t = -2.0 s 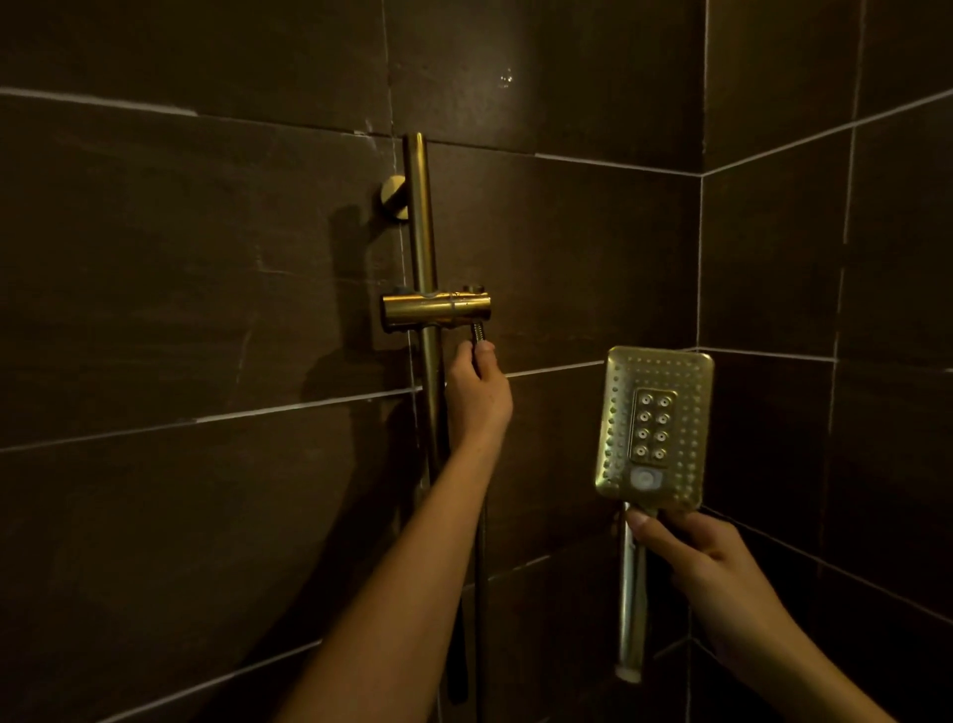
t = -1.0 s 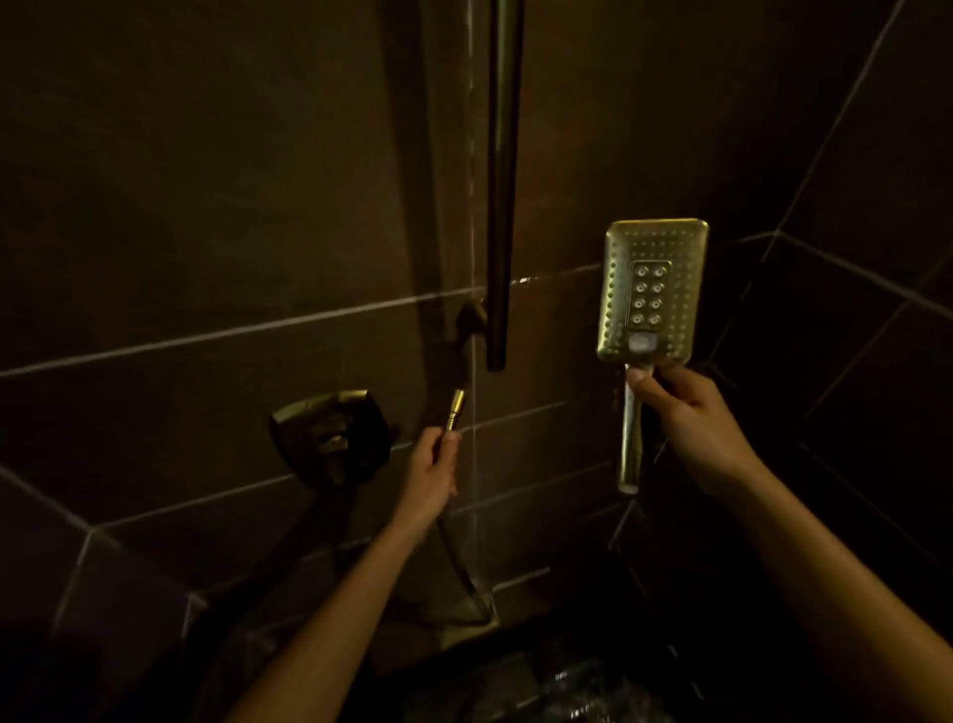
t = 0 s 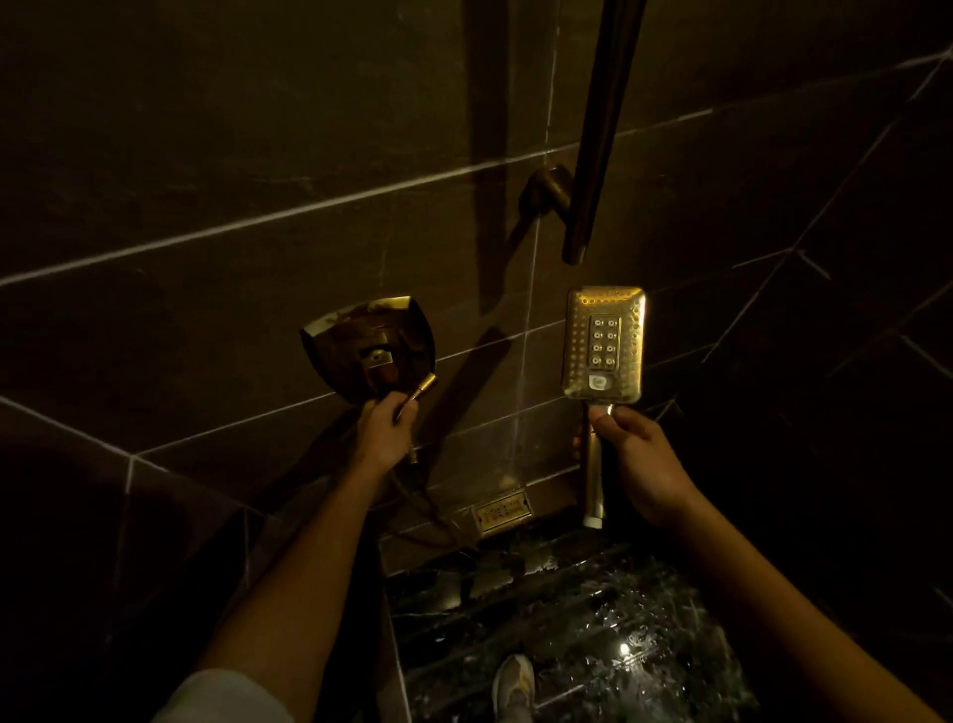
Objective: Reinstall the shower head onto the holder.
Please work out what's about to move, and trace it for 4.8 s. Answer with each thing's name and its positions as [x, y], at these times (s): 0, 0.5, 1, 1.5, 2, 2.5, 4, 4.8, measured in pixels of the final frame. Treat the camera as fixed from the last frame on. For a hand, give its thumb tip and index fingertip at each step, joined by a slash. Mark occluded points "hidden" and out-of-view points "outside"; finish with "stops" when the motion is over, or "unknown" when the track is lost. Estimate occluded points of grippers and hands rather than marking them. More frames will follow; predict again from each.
rectangular metal shower head: [602, 373] [594, 383] [640, 394] [716, 438] [740, 467] [746, 451] [734, 455] [741, 459]
shower hose with metal connector: [415, 470] [396, 486] [437, 418] [657, 455] [714, 476] [751, 471] [711, 448] [701, 472]
left hand: [411, 402]/[415, 406] [408, 404]/[407, 412] [437, 421]/[440, 426] [666, 459]/[662, 460] [721, 479]/[705, 480] [759, 474]/[745, 475] [716, 449]/[707, 454] [708, 476]/[700, 481]
right hand: [598, 409]/[577, 420] [590, 420]/[570, 429] [635, 428]/[616, 439] [716, 462]/[698, 470] [740, 488]/[722, 493] [740, 482]/[724, 487] [732, 476]/[714, 486] [734, 481]/[717, 489]

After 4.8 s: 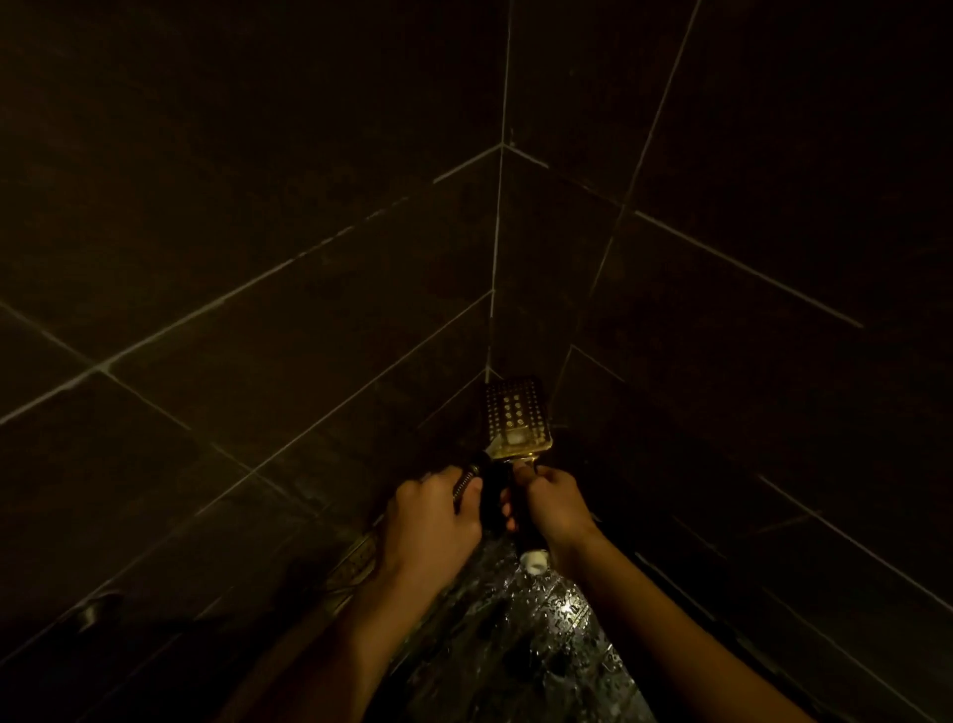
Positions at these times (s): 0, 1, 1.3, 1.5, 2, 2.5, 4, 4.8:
rectangular metal shower head: [518, 431] [510, 434] [510, 432] [509, 431] [496, 423] [480, 424] [253, 139] outside
shower hose with metal connector: [468, 476] [462, 455] [454, 449] [458, 460] [479, 455] [424, 455] outside [306, 342]
left hand: [475, 478]/[472, 488] [472, 451]/[467, 467] [463, 451]/[460, 466] [466, 461]/[461, 476] [495, 459]/[486, 470] [433, 455]/[429, 466] outside [359, 364]/[365, 381]
right hand: [519, 464]/[502, 485] [514, 466]/[499, 486] [516, 464]/[501, 481] [512, 462]/[497, 484] [500, 462]/[484, 482] [484, 456]/[469, 478] [264, 229]/[269, 211] outside

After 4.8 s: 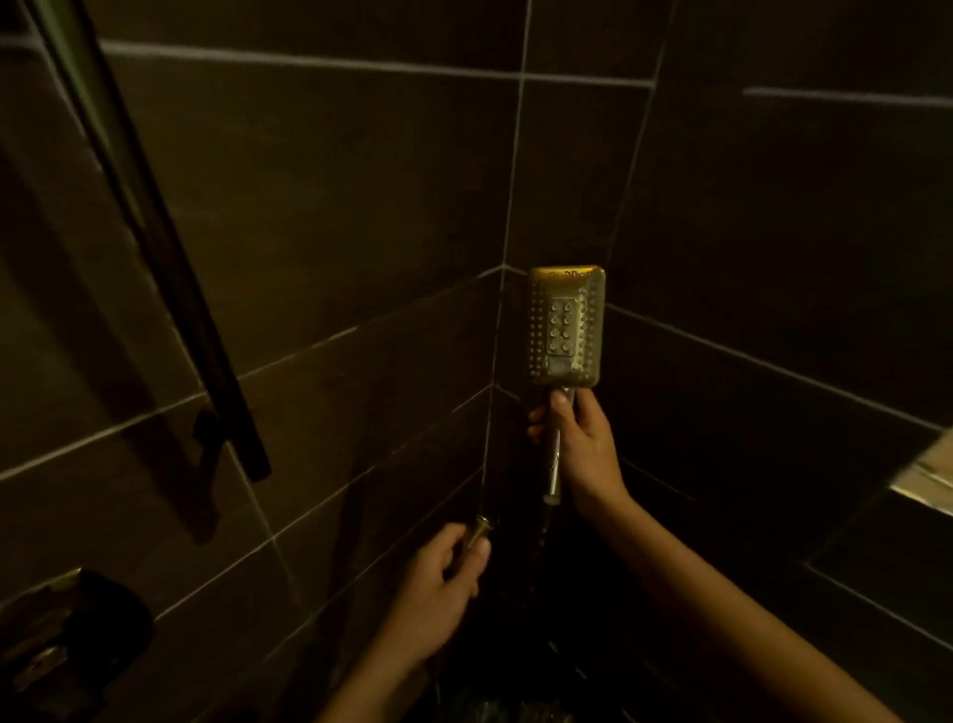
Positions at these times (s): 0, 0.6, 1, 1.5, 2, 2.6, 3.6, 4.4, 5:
rectangular metal shower head: [563, 350] [699, 305] [773, 287] [751, 287] [789, 307] [786, 340] [735, 344] [662, 325] [718, 317]
shower hose with metal connector: [475, 537] [650, 516] [705, 602] [699, 614] [671, 634] [657, 664] [671, 691] [631, 692] [604, 679]
left hand: [486, 542]/[490, 546] [662, 521]/[673, 514] [723, 526]/[731, 522] [720, 537]/[732, 526] [706, 554]/[708, 536] [683, 574]/[691, 559] [689, 598]/[693, 584] [704, 593]/[633, 554] [637, 567]/[631, 543]
right hand: [557, 392]/[543, 386] [686, 360]/[662, 349] [744, 347]/[714, 340] [770, 363]/[723, 352] [734, 396]/[712, 363] [724, 443]/[684, 395] [705, 472]/[675, 431] [676, 459]/[662, 396] [657, 455]/[651, 435]

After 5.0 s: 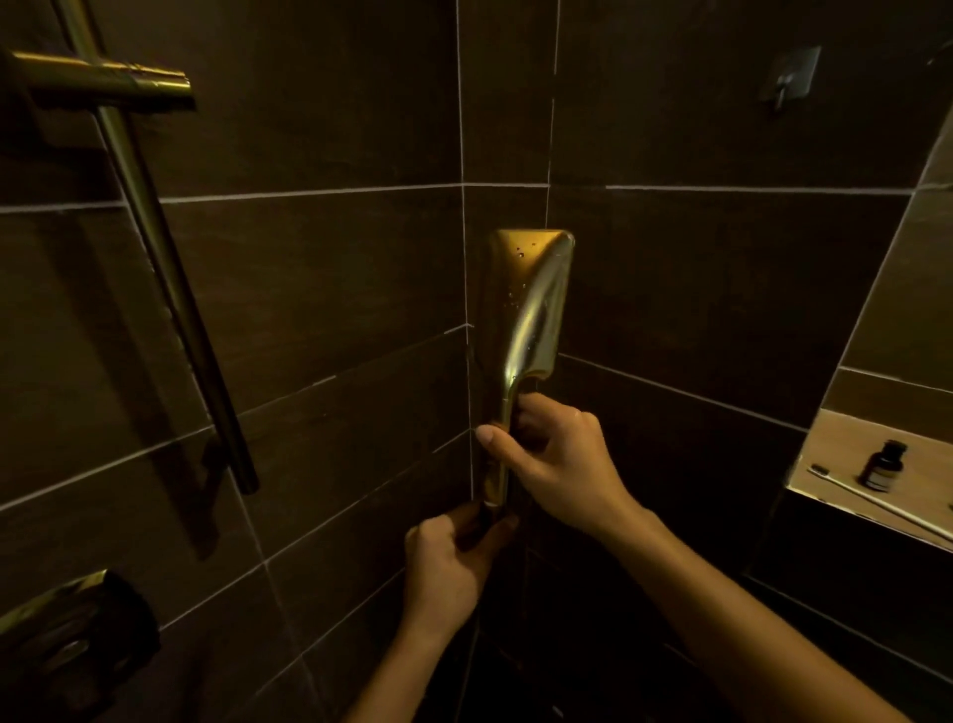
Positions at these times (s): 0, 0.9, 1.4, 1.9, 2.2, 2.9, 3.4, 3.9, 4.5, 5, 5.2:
rectangular metal shower head: [518, 335] [505, 352] [491, 343] [497, 339] [511, 337] [517, 340] [486, 350] [483, 347] [490, 346] [505, 352] [500, 345]
shower hose with metal connector: [481, 611] [495, 607] [494, 615] [489, 617] [492, 617] [502, 621] [504, 623] [492, 626] [492, 639] stops
left hand: [509, 527]/[508, 511] [517, 545]/[517, 536] [518, 556]/[523, 542] [512, 558]/[515, 549] [512, 552]/[513, 542] [527, 550]/[526, 544] [524, 558]/[526, 546] [513, 555]/[511, 546] [508, 564]/[514, 553] [507, 554]/[514, 554] [504, 561]/[513, 561]
right hand: [486, 426]/[490, 416] [488, 426]/[480, 412] [500, 429]/[472, 403] [487, 430]/[461, 406] [481, 426]/[460, 396] [493, 445]/[479, 398] [502, 445]/[482, 402] [476, 457]/[479, 424] [494, 442]/[463, 422] [469, 460]/[465, 428] [478, 450]/[462, 427]

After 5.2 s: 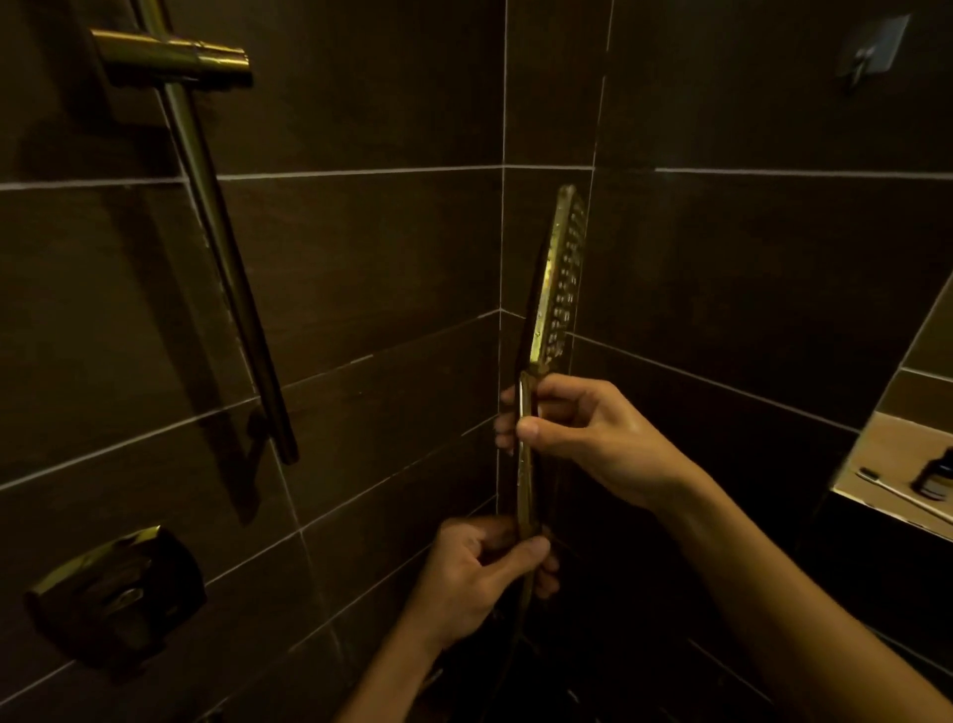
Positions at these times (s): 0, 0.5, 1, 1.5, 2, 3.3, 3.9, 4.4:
rectangular metal shower head: [546, 328] [586, 340] [577, 347] [512, 364] [396, 441] [434, 521] [435, 521] [441, 515]
shower hose with metal connector: [523, 611] [552, 635] [560, 663] [504, 630] [461, 627] outside outside outside
left hand: [540, 542]/[549, 543] [587, 562]/[588, 569] [624, 563]/[590, 584] [542, 530]/[539, 517] [476, 583]/[469, 562] [142, 644]/[128, 639] [142, 654]/[125, 642] [143, 656]/[129, 650]
right hand: [521, 431]/[505, 408] [523, 405]/[537, 435] [523, 411]/[565, 440] [467, 413]/[498, 438] [388, 484]/[412, 505] [423, 552]/[443, 555] [424, 550]/[447, 555] [428, 546]/[450, 552]

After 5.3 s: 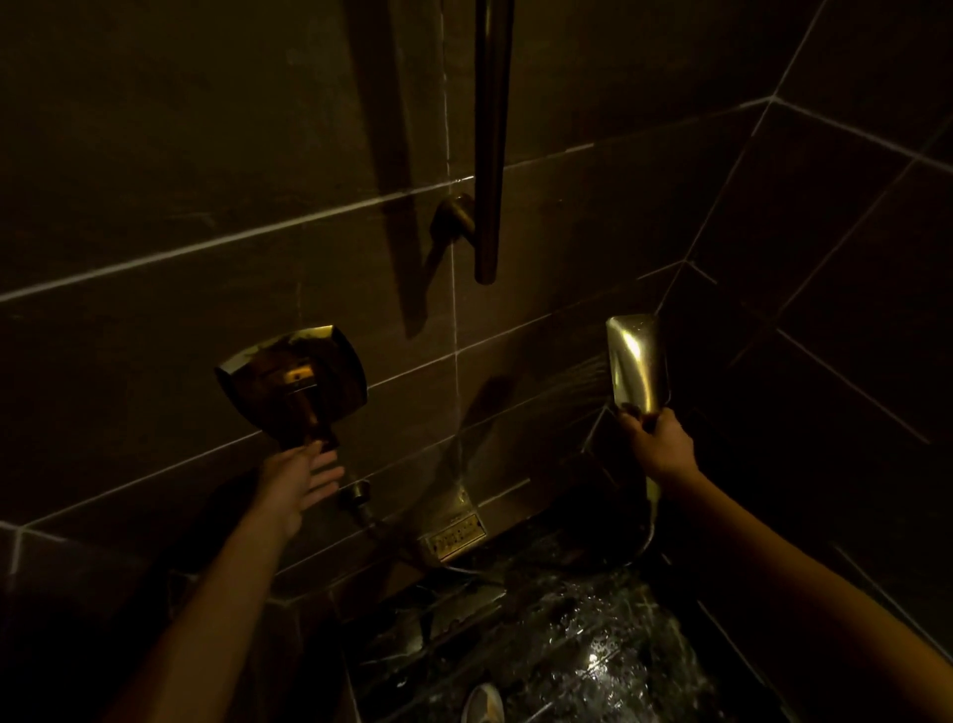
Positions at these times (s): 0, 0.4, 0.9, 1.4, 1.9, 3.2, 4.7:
rectangular metal shower head: [639, 383] [633, 389] [625, 380] [629, 382] [675, 343] outside hidden
shower hose with metal connector: [524, 578] [527, 579] [516, 579] [523, 561] [601, 525] [794, 329] outside
left hand: [317, 447]/[321, 443] [316, 431]/[322, 429] [325, 439]/[329, 429] [315, 441]/[322, 434] [532, 444]/[529, 427] [832, 185]/[826, 193] unknown
right hand: [624, 413]/[643, 423] [615, 422]/[635, 431] [608, 411]/[627, 415] [612, 411]/[632, 414] [647, 374]/[642, 367] [885, 68]/[854, 69] unknown

